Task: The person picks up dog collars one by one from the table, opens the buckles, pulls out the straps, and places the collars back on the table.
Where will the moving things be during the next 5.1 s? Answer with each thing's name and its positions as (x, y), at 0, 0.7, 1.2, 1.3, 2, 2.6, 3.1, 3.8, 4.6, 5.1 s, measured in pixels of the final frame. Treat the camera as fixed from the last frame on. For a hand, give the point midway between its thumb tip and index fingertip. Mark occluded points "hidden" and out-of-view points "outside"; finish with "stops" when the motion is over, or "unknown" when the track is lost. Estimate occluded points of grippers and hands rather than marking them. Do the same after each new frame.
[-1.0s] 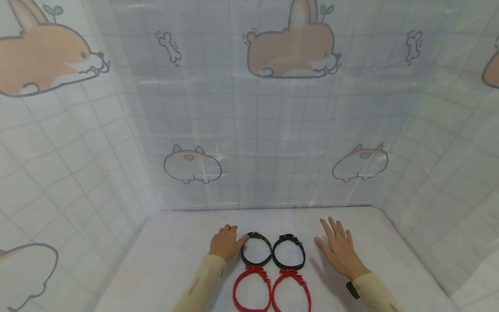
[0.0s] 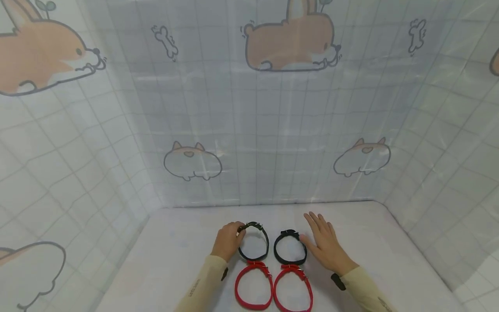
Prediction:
dark green dog collar: (253, 242) (267, 247) (272, 255) (272, 255) (269, 255) (269, 256) (267, 253) (264, 250) (265, 245) (266, 246)
left hand: (238, 231) (254, 233) (262, 239) (263, 240) (267, 246) (267, 249) (264, 246) (260, 246) (269, 244) (269, 246)
right hand: (297, 228) (277, 232) (273, 241) (273, 242) (268, 247) (269, 251) (270, 247) (271, 242) stops

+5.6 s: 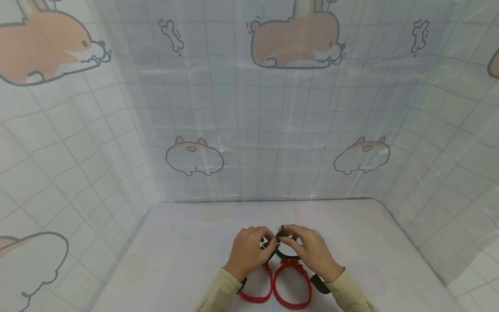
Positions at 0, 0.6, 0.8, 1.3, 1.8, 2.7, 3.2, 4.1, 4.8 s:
dark green dog collar: (269, 244) (280, 248) (278, 248) (272, 246) (274, 248) (278, 254) stops

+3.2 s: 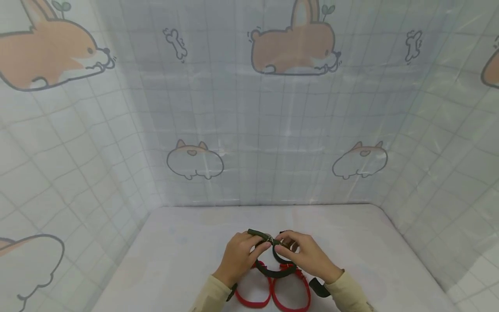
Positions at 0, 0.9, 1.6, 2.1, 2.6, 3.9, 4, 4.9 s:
dark green dog collar: (275, 257) (272, 256) (276, 258) (276, 258) (274, 258) (266, 254) (264, 248) (265, 221)
left hand: (263, 245) (260, 242) (260, 244) (261, 246) (262, 245) (246, 227) (243, 222) (236, 199)
right hand: (269, 247) (265, 245) (268, 245) (268, 245) (268, 245) (277, 228) (279, 223) (289, 200)

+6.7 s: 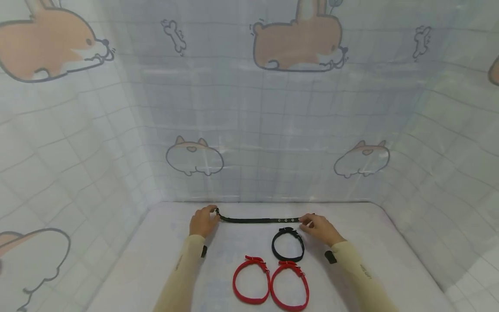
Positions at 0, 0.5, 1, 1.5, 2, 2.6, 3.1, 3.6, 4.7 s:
black dog collar: (288, 245) (288, 245) (288, 243) (283, 237) (275, 239) (268, 244) (265, 246) (264, 245) (263, 239)
left hand: (210, 213) (220, 207) (241, 218) (257, 221) (264, 224) (261, 234) (262, 238) (261, 239) (261, 235)
right hand: (294, 227) (288, 236) (286, 233) (282, 225) (275, 227) (269, 235) (263, 238) (263, 241) (268, 233)

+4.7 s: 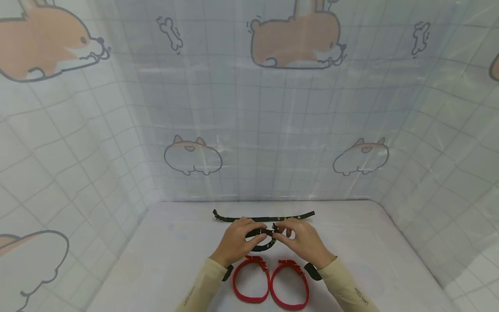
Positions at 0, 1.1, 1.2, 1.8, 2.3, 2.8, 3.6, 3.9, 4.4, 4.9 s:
black dog collar: (262, 239) (264, 239) (264, 239) (264, 241) (264, 241) (264, 238) (270, 237) (274, 245) stops

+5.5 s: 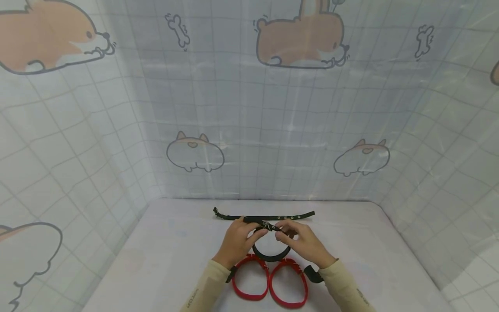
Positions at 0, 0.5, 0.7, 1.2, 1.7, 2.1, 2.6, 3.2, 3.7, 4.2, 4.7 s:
left hand: (258, 233) (259, 234) (259, 234) (261, 236) (261, 235) (262, 236) (261, 235) (259, 235) (261, 235) (260, 233) (245, 220)
right hand: (269, 234) (267, 234) (267, 234) (268, 236) (267, 236) (268, 237) (267, 236) (268, 236) (267, 236) (267, 234) (277, 226)

